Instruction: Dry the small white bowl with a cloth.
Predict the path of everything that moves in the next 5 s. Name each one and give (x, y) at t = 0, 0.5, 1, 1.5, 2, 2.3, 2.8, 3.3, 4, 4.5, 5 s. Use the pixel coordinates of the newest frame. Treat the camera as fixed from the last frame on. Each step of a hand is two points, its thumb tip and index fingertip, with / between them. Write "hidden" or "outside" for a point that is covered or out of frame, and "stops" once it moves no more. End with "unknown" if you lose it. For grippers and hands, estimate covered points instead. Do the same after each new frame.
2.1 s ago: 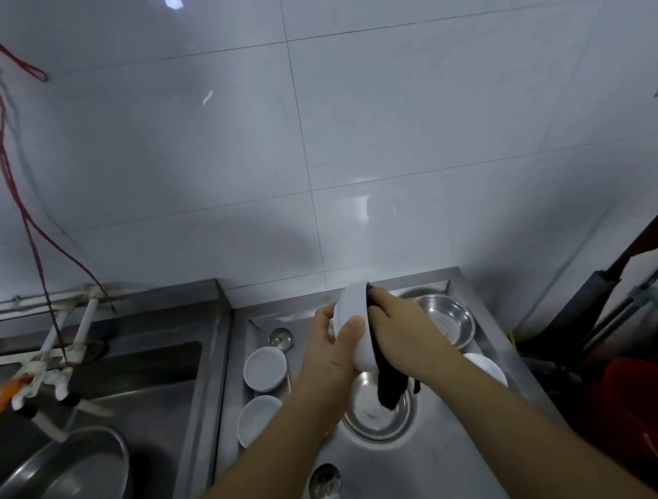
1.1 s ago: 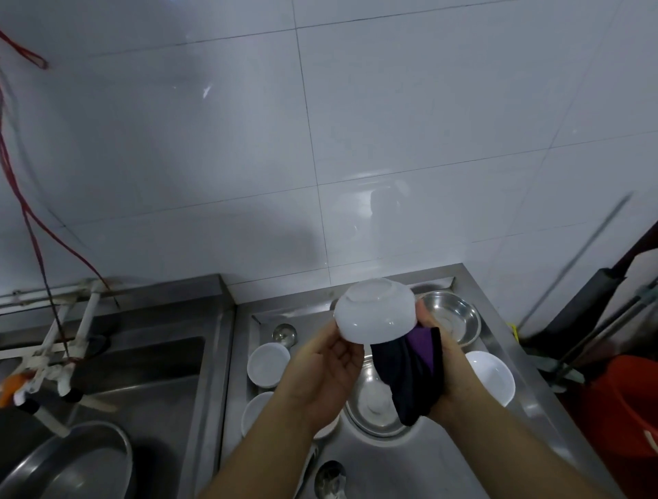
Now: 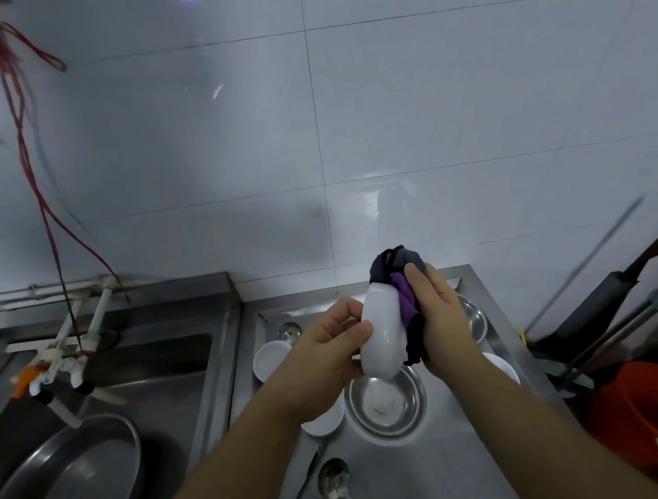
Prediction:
black and purple cloth: (403, 293) (409, 345) (400, 338) (395, 342) (377, 353) (379, 380) (404, 411) (514, 443) (584, 465) (556, 446) (566, 436)
small white bowl: (381, 330) (376, 321) (373, 302) (370, 298) (346, 330) (345, 349) (372, 374) (463, 414) (537, 464) (519, 453) (518, 447)
left hand: (367, 325)/(376, 320) (362, 322)/(373, 301) (372, 306)/(377, 283) (377, 325)/(391, 321) (365, 367)/(374, 381) (366, 381)/(370, 383) (337, 370)/(349, 362) (429, 404)/(436, 391) (507, 458)/(505, 452) (492, 453)/(487, 446) (484, 456)/(470, 442)
right hand: (404, 264)/(390, 263) (397, 290)/(374, 299) (397, 288)/(372, 299) (391, 299)/(369, 312) (362, 307)/(373, 311) (372, 342)/(378, 337) (407, 362)/(407, 356) (500, 415)/(501, 400) (573, 461)/(574, 445) (555, 454)/(551, 439) (565, 451)/(574, 442)

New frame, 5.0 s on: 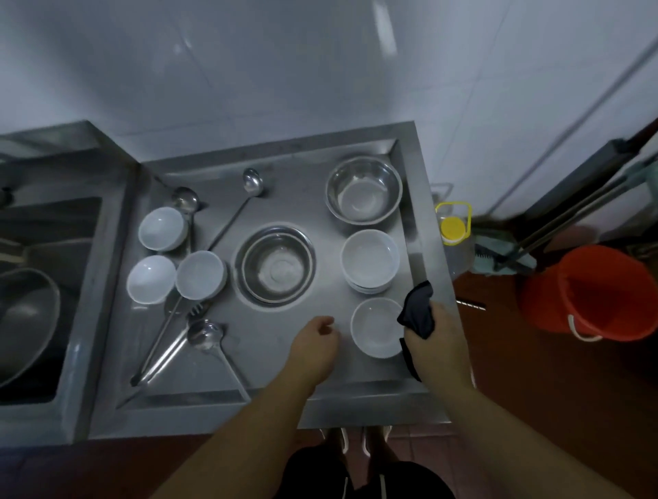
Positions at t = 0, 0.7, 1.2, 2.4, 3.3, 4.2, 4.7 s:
black and purple cloth: (415, 319) (246, 310) (202, 290) (169, 261) outside outside outside
small white bowl: (200, 275) (200, 275) (200, 275) (184, 250) (11, 252) outside outside
left hand: (333, 330)/(331, 316) (195, 332)/(202, 324) (158, 289)/(167, 283) (167, 240)/(167, 239) outside/(71, 225) outside outside
right hand: (409, 332)/(419, 325) (258, 331)/(250, 325) (202, 311)/(208, 291) (154, 245)/(180, 241) outside outside outside

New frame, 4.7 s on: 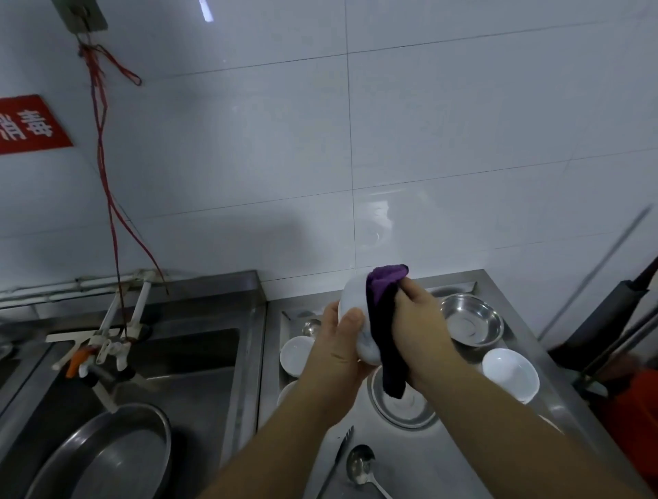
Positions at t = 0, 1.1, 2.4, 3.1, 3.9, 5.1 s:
black and purple cloth: (385, 321) (421, 360) (373, 320) (430, 330) (405, 343) (389, 336)
small white bowl: (357, 317) (384, 320) (367, 351) (399, 320) (392, 306) (350, 306)
left hand: (374, 305)/(367, 299) (383, 322)/(370, 297) (380, 331)/(396, 310) (384, 316)/(401, 307) (387, 322)/(399, 312) (370, 338)/(374, 349)
right hand: (379, 293)/(366, 297) (396, 293)/(379, 307) (371, 327)/(362, 304) (423, 284)/(394, 293) (405, 286)/(378, 310) (357, 294)/(376, 311)

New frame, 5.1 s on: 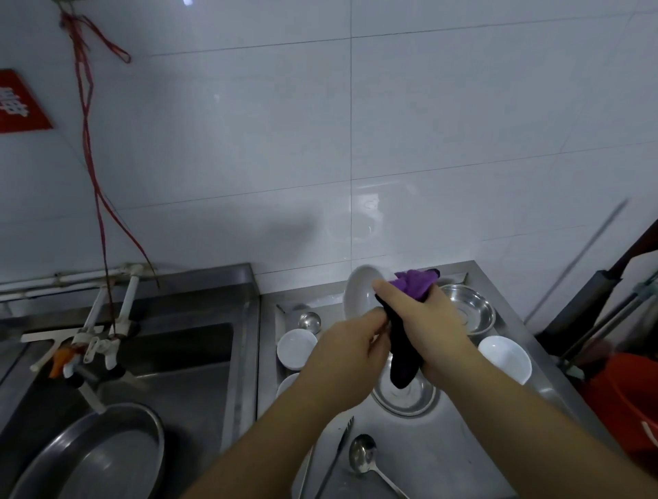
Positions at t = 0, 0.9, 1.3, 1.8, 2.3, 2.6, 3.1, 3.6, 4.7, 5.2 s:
black and purple cloth: (405, 324) (440, 396) (542, 405) (627, 434) (607, 429) (585, 422) (599, 411) (515, 401) (330, 386) (334, 380)
small white bowl: (367, 294) (406, 347) (488, 370) (567, 413) (553, 424) (537, 424) stops
small white bowl: (286, 386) (286, 386) (286, 386) (286, 386) (286, 386) (286, 386) (286, 386) (286, 386) (286, 386) (303, 395)
left hand: (386, 327)/(391, 337) (371, 337)/(382, 325) (459, 359)/(472, 348) (545, 403)/(552, 393) (526, 415)/(526, 409) (510, 419)/(514, 412) (508, 415)/(496, 408) (449, 432)/(436, 420) (282, 407)/(277, 405) (280, 401)/(276, 397)
right hand: (374, 282)/(389, 300) (437, 344)/(430, 350) (523, 371)/(528, 365) (597, 415)/(598, 406) (583, 420)/(597, 411) (568, 420)/(577, 412) (586, 417)/(598, 415) (516, 421)/(527, 418) (331, 400)/(333, 394) (324, 390)/(333, 389)

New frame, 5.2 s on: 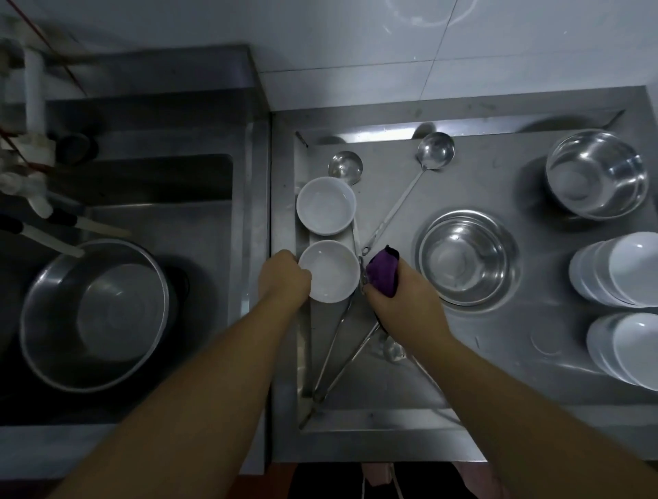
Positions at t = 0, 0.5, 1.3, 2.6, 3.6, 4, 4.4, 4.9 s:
black and purple cloth: (382, 272) (378, 288) (554, 221) (540, 352) (561, 365) (516, 233) (546, 442) (553, 452)
small white bowl: (330, 271) (323, 264) (425, 259) (409, 283) (373, 242) (445, 279) (465, 293) (483, 229)
left hand: (300, 275)/(295, 269) (301, 269)/(285, 260) (432, 237)/(481, 213) unknown
right hand: (366, 283)/(380, 284) (386, 267)/(380, 259) (572, 251)/(510, 175) (508, 246)/(536, 331) unknown

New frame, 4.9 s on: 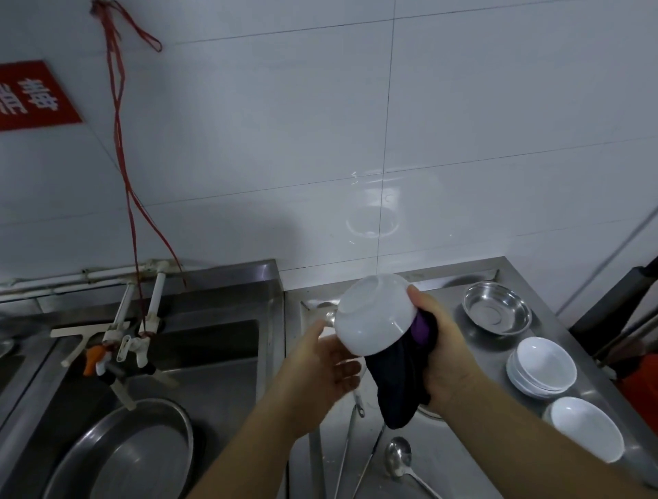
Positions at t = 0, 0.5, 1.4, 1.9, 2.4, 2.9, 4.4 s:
black and purple cloth: (401, 370) (387, 388) (384, 293) (406, 363) (395, 369) (413, 362) (405, 405)
small white bowl: (375, 314) (339, 312) (364, 340) (375, 325) (375, 319) (375, 322) (380, 353)
left hand: (329, 315)/(364, 336) (309, 306)/(323, 296) (351, 350)/(366, 327) (365, 339)/(372, 303) (367, 317)/(378, 297) (353, 309)/(371, 298) (339, 347)/(348, 338)
right hand: (402, 289)/(370, 296) (397, 323)/(364, 344) (380, 272)/(365, 268) (402, 292)/(376, 299) (398, 303)/(368, 314) (399, 289)/(383, 303) (405, 338)/(393, 345)

